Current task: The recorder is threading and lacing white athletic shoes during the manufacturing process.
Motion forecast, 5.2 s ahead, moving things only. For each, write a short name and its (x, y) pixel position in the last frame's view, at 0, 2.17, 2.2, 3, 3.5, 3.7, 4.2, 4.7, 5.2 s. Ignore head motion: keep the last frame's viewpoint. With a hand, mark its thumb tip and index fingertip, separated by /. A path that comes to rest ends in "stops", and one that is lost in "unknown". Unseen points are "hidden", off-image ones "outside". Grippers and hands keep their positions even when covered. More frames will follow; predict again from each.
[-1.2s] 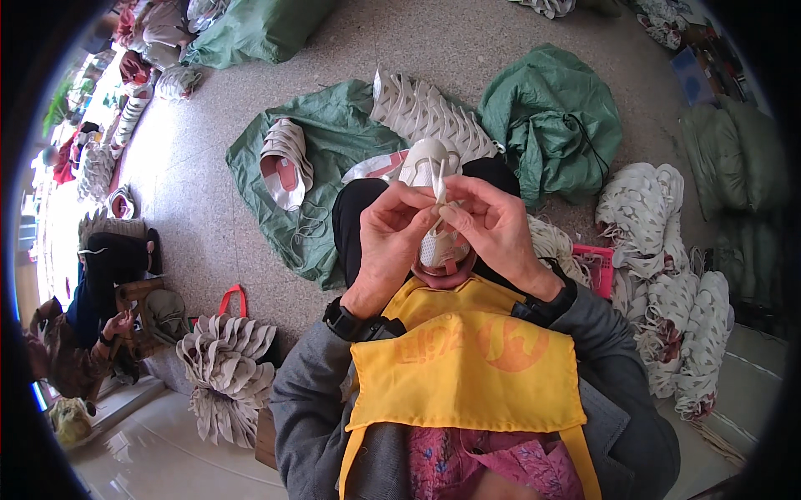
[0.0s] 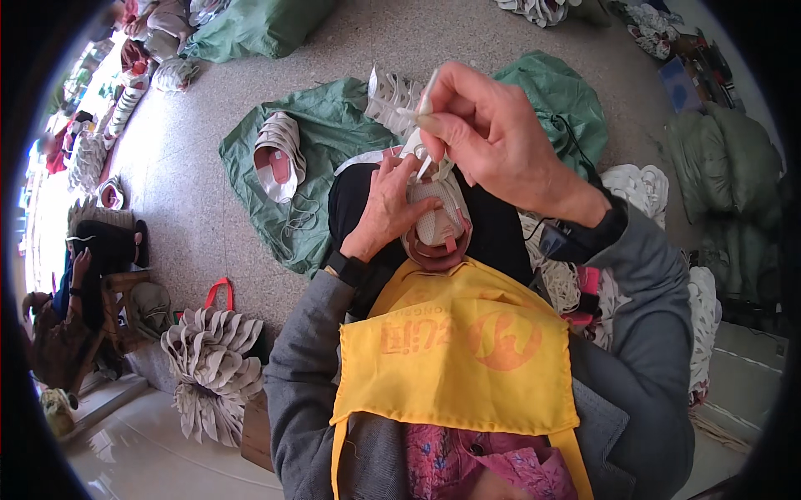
white flat shoelace: (422, 115) (468, 199) (464, 189) (422, 192) stops
left hand: (438, 203)/(428, 167) (376, 218)/(359, 223) (366, 223)/(350, 228) (395, 199)/(388, 189) (402, 192)/(395, 186) (405, 193)/(397, 188) stops
right hand: (425, 115)/(433, 120) (721, 135)/(712, 117) (708, 144)/(701, 129) (458, 231)/(461, 227) (441, 179)/(444, 175) (441, 181)/(441, 175) (445, 177)/(444, 171) (444, 182)/(444, 177) (441, 182)/(440, 175)

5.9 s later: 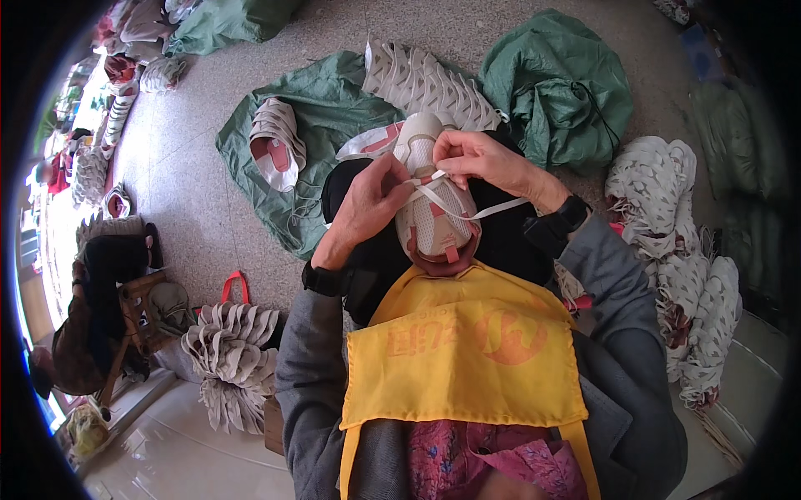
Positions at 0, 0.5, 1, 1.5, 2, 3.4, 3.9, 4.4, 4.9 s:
left hand: (409, 187)/(403, 183) (410, 183)/(405, 183) (413, 191)/(402, 174) (414, 192)/(399, 176) (413, 195)/(399, 181) (401, 213)/(395, 212) (394, 197)/(388, 192) (385, 220)/(377, 220) (358, 230)/(350, 230)
right hand: (439, 168)/(440, 166) (440, 170)/(440, 166) (447, 182)/(456, 169) (453, 190)/(458, 185) (466, 206)/(469, 201) (452, 196)/(454, 182) (446, 177)/(442, 163) (476, 198)/(469, 191) (512, 192)/(509, 188)

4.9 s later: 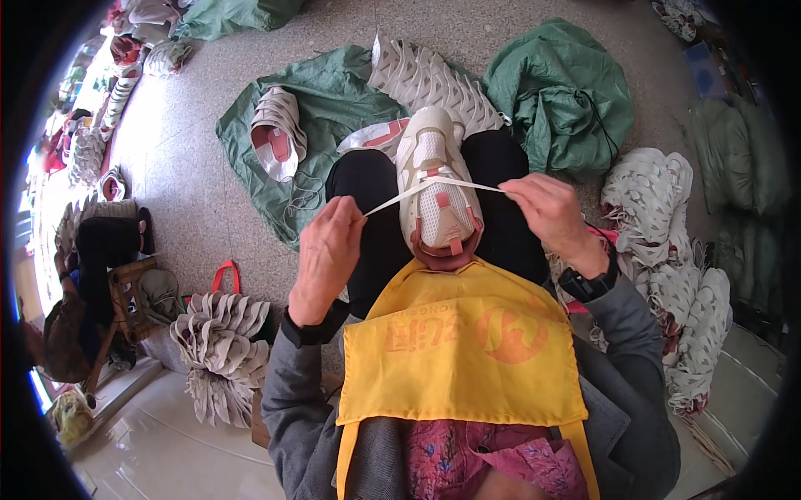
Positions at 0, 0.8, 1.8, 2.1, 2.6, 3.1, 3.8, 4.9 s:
left hand: (359, 220)/(352, 220) (200, 261)/(197, 267) (153, 242)/(150, 241) (267, 261)/(267, 264) (388, 248)/(378, 249) (390, 221)/(379, 225) (398, 186)/(389, 191) (403, 190)/(397, 190)
right hand: (514, 191)/(512, 186) (649, 206)/(645, 200) (636, 166)/(631, 168) (588, 172)/(576, 168) (465, 162)/(459, 153) (463, 172)/(460, 164) stops

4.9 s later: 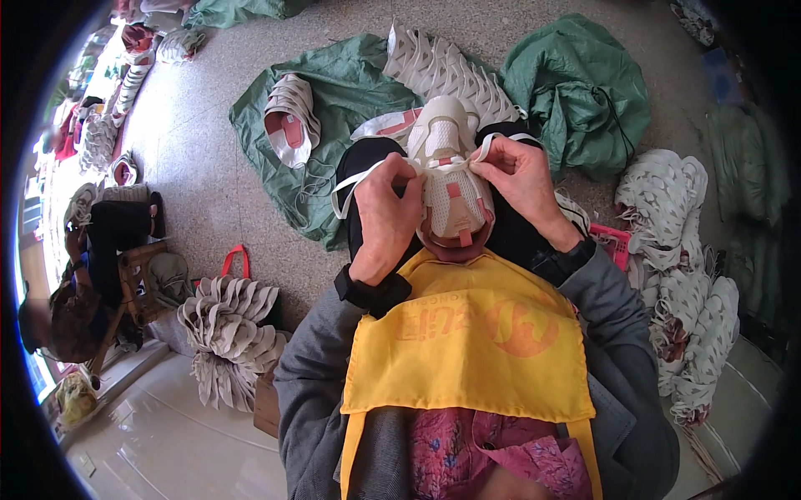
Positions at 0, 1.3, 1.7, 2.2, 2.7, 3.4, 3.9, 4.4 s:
white flat shoelace: (443, 166) (449, 168) (449, 168) (445, 167) (435, 171) (426, 168) (434, 168) (450, 163)
left hand: (415, 179)/(409, 179) (426, 190)/(418, 177) (426, 197)/(425, 178) (423, 194)/(418, 176) (422, 194)/(416, 176) (420, 186)/(418, 178) (416, 184)/(413, 178) (412, 189)/(408, 184)
right hand: (474, 164)/(475, 160) (481, 175)/(478, 166) (485, 177)/(481, 164) (479, 180)/(477, 173) (450, 194)/(453, 186) (428, 184)/(434, 179) (451, 184)/(458, 181) (460, 142)/(469, 148)

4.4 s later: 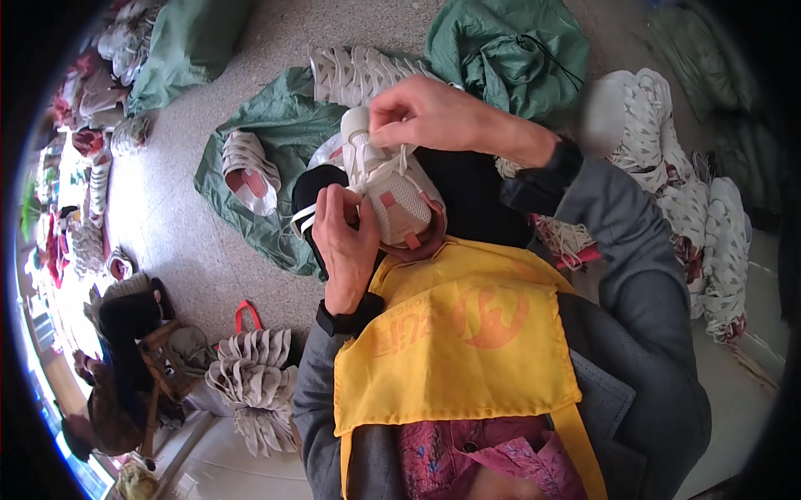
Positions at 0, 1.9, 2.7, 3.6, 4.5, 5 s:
white flat shoelace: (379, 169) (394, 178) (394, 183) (391, 180) (383, 190) (385, 191)
left hand: (359, 205)/(352, 202) (376, 203)/(363, 193) (376, 200)/(362, 191) (377, 205)/(359, 206) (331, 239)/(314, 240) (347, 241)/(332, 244)
right hand: (373, 149)/(386, 150) (434, 170)/(438, 168) (431, 162)/(431, 145) (413, 183)/(410, 167) (416, 187)/(419, 175) (430, 186)/(432, 181)

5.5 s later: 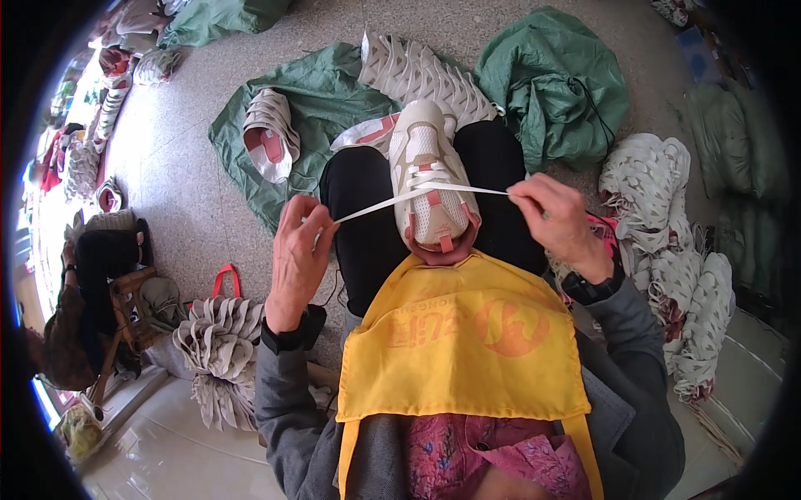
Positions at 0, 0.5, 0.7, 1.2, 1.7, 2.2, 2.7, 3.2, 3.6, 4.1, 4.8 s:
left hand: (332, 224)/(327, 222) (222, 261)/(218, 266) (197, 272)/(195, 278) (182, 276)/(180, 278) (161, 234)/(160, 233) (387, 236)/(378, 238) (389, 215)/(383, 217) (391, 198)/(380, 205) (395, 192)/(387, 199) (404, 195)/(396, 197) (416, 213)/(397, 200)
right hand: (523, 192)/(523, 190) (622, 196)/(620, 193) (632, 193)/(630, 189) (633, 186)/(631, 186) (640, 137)/(632, 133) (475, 182)/(471, 176) (467, 178)/(467, 175) (463, 181)/(468, 177) (466, 182)/(470, 176) (463, 182)/(468, 177) (470, 196)/(471, 182)

